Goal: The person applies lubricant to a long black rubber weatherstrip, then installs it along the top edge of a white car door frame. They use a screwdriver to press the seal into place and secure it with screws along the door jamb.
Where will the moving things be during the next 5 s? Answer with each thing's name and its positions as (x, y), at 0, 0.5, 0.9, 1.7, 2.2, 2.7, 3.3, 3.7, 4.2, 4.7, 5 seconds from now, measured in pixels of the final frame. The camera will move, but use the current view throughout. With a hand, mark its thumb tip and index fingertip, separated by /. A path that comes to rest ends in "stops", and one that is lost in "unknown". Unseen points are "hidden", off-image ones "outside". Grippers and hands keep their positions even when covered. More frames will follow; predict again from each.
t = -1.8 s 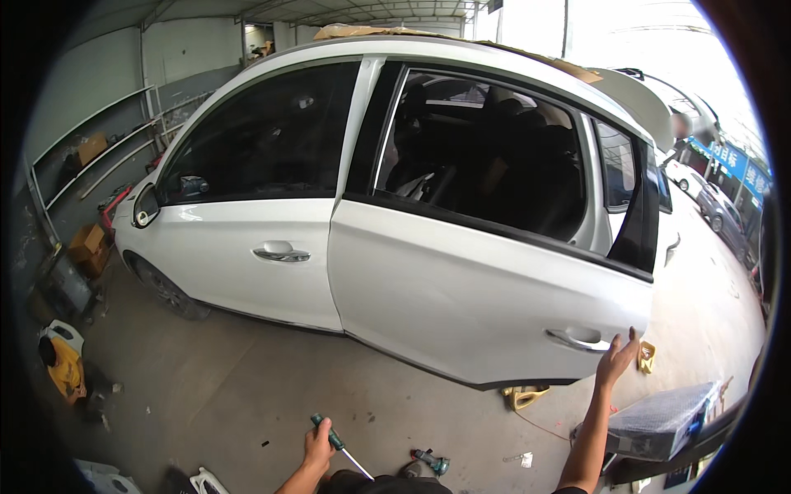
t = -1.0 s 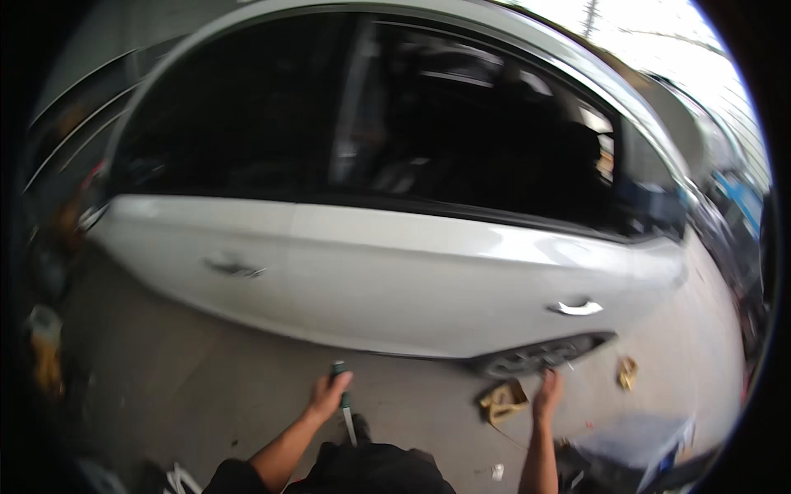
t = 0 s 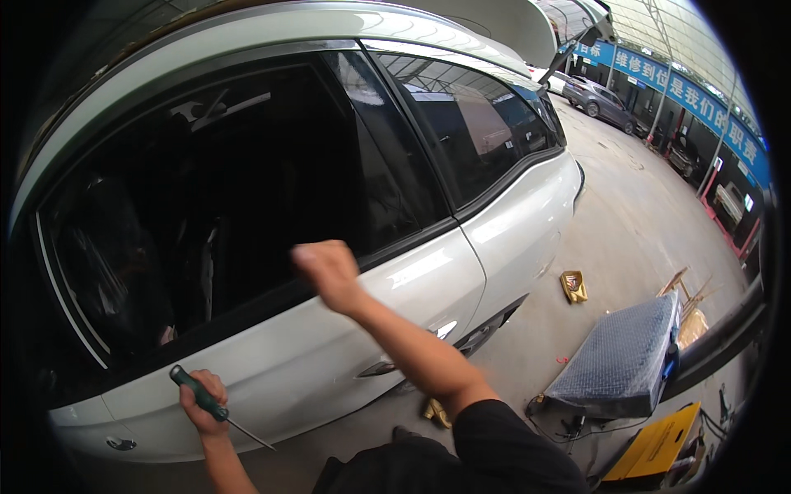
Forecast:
white rear car door: (290, 303) (290, 303) (290, 303) (290, 303) (290, 303) (275, 293) (280, 304) (270, 356) (255, 367) (266, 375) (270, 374)
green-handled screwdriver: (218, 410) (235, 458) outside (169, 493) (195, 491) (432, 378) (558, 321) (600, 279) (578, 260) (584, 266) (575, 258)
left hand: (181, 382)/(209, 393) (212, 441)/(232, 445) (177, 483)/(191, 483) (153, 480)/(168, 483) (176, 472)/(188, 475) (392, 388)/(377, 371) (424, 384)/(411, 373) (438, 427)/(421, 421) (438, 433)/(423, 427) stops
right hand: (304, 252)/(317, 282) (154, 302)/(162, 305) (125, 331)/(110, 316) (88, 376)/(102, 384) (247, 388)/(257, 394) (429, 395)/(431, 395) (560, 331)/(549, 313) (604, 277)/(582, 260) (578, 249)/(565, 267) (574, 256)/(564, 273) (572, 249)/(561, 266)

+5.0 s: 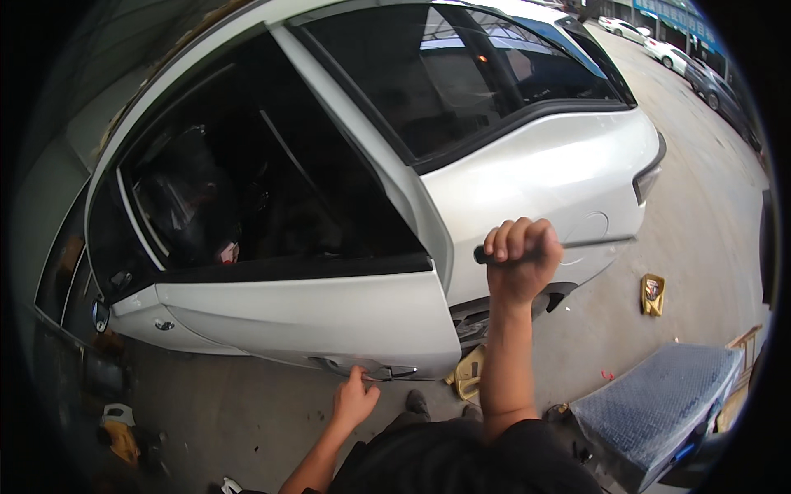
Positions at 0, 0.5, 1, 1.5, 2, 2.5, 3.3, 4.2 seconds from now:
white rear car door: (284, 290) (294, 346) (268, 473) outside outside outside outside outside
green-handled screwdriver: (550, 248) (436, 338) outside outside outside outside outside outside
left hand: (374, 388)/(365, 376) (347, 447)/(342, 434) outside outside outside outside outside outside
right hand: (545, 233)/(523, 252) (422, 358)/(388, 355) outside outside outside outside outside outside

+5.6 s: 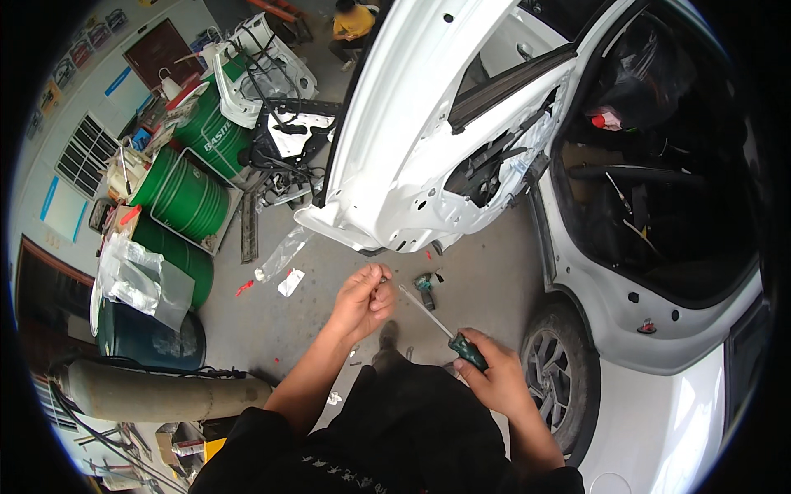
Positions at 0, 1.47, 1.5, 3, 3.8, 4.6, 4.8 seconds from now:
white rear car door: (445, 148) (445, 148) (445, 148) (446, 144) (446, 138) (473, 133) (482, 134)
green-handled screwdriver: (447, 333) (438, 324) (439, 325) (421, 270) (416, 258) (422, 260) (430, 258)
small metal screw: (386, 277) (375, 262) (376, 262) (351, 202) (339, 193) (349, 199) (360, 198)
left hand: (375, 267)/(386, 276) (359, 246)/(378, 254) (359, 246)/(379, 255) (331, 207)/(312, 185) (330, 205)/(315, 187) (341, 210)/(331, 192) (347, 208)/(336, 191)
right hand: (459, 362)/(467, 334) (462, 360)/(471, 335) (461, 360)/(471, 335) (444, 308)/(459, 288) (446, 312)/(477, 278) (461, 299)/(476, 281) (460, 301)/(470, 282)

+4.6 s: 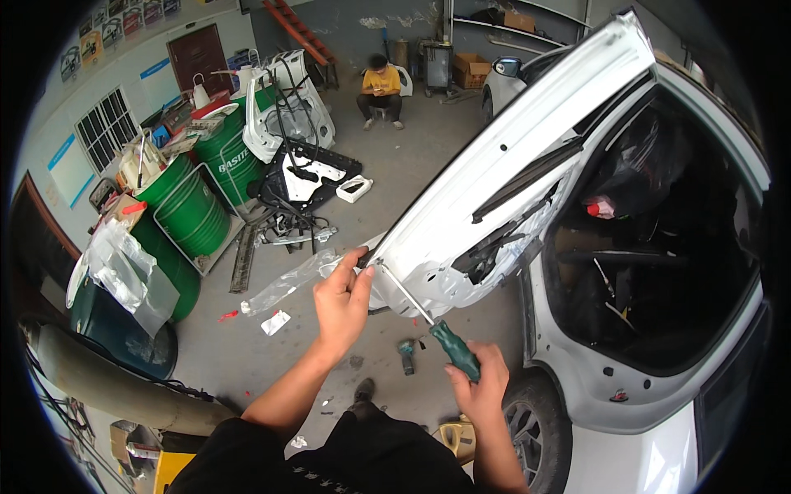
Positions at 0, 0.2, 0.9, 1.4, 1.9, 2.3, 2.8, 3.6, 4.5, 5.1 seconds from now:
white rear car door: (488, 222) (496, 223) (491, 229) (490, 227) (490, 228) (491, 228) (489, 229) (488, 227) (491, 225) (452, 200)
green-handled screwdriver: (433, 324) (438, 323) (438, 325) (432, 325) (430, 326) (433, 324) (433, 324) (430, 324) (429, 324) (464, 313)
left hand: (371, 270)/(363, 252) (376, 269)/(368, 252) (375, 270)/(369, 253) (375, 269)/(368, 253) (374, 268)/(368, 254) (375, 268)/(368, 254) (373, 268)/(366, 254) (374, 269)/(367, 253) (364, 263)/(359, 248) (317, 214)/(307, 200)
right hand: (461, 359)/(475, 345) (460, 360)/(468, 346) (468, 362)/(463, 356) (452, 361)/(463, 344) (446, 362)/(463, 344) (466, 351)/(451, 353) (446, 361)/(469, 333) (437, 358)/(462, 337) (437, 350)/(442, 341) (477, 337)/(464, 344)

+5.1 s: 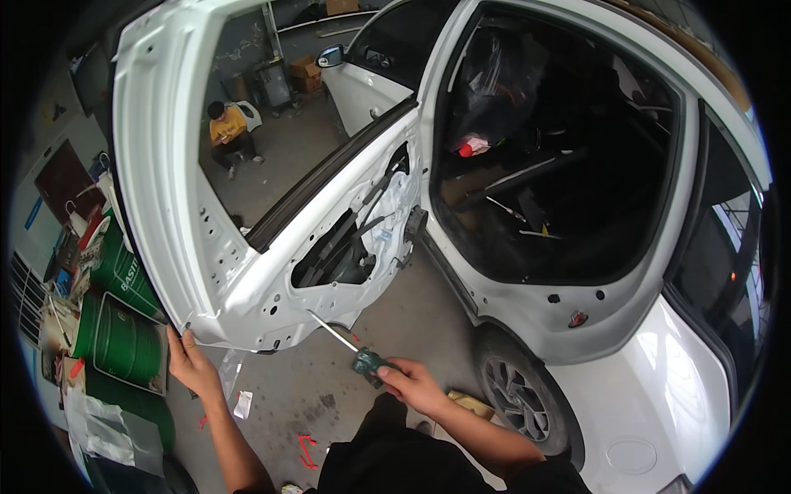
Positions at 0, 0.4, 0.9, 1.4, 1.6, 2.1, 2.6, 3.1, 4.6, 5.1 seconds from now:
white rear car door: (297, 241) (292, 205) (329, 181) (356, 171) (356, 171) (356, 171) (356, 171) (356, 171) (356, 171) (381, 137)
green-handled screwdriver: (356, 351) (405, 312) (392, 262) (412, 250) (429, 229) (455, 181) (452, 168) (453, 164) (449, 167) (435, 161)
small metal screw: hidden hidden hidden hidden hidden hidden (428, 146) (430, 141) (433, 134) (422, 128)
left hand: (187, 333)/(173, 324) (159, 301)/(148, 296) (159, 306)/(153, 306) (307, 331)/(312, 334) (361, 272)/(363, 275) (419, 158)/(423, 158) (424, 140)/(428, 140) (427, 136)/(431, 138) (369, 74)/(365, 79) (396, 82)/(395, 89)
right hand: (379, 369)/(374, 377) (421, 324)/(420, 335) (405, 267)/(409, 277) (419, 256)/(422, 264) (433, 235)/(434, 240) (465, 192)/(466, 193) (461, 179)/(463, 178) (462, 179)/(467, 173) (455, 179)/(458, 174) (441, 175)/(445, 171)

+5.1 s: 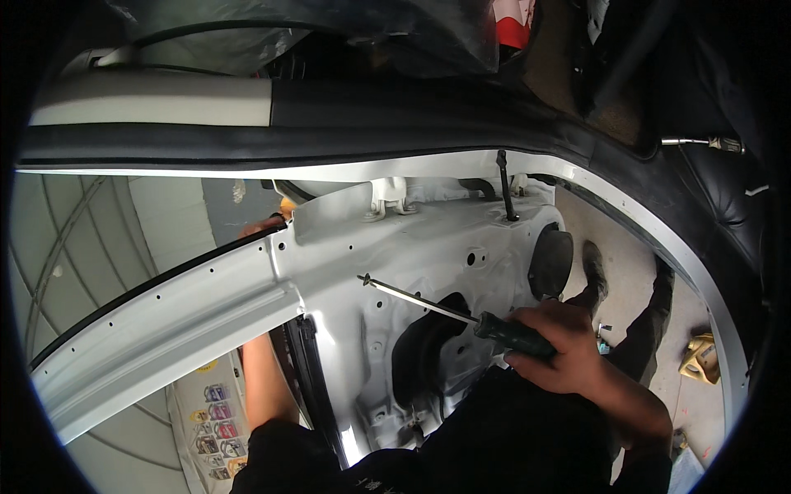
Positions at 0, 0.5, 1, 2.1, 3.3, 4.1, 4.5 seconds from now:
white rear car door: (358, 315) (356, 298) (356, 298) (356, 298) (356, 298) (356, 298) outside
green-handled screwdriver: (472, 321) (463, 329) (458, 334) (448, 351) (450, 481) outside outside
small metal screw: (365, 279) (363, 291) (359, 302) (357, 322) outside outside outside
left hand: (241, 234)/(261, 229) (260, 202)/(257, 196) (223, 228)/(208, 223) (254, 200)/(237, 191) outside/(362, 487) outside outside
right hand: (511, 355)/(516, 320) (498, 360)/(501, 325) (493, 371)/(492, 332) (487, 383)/(487, 346) outside/(470, 482) outside outside

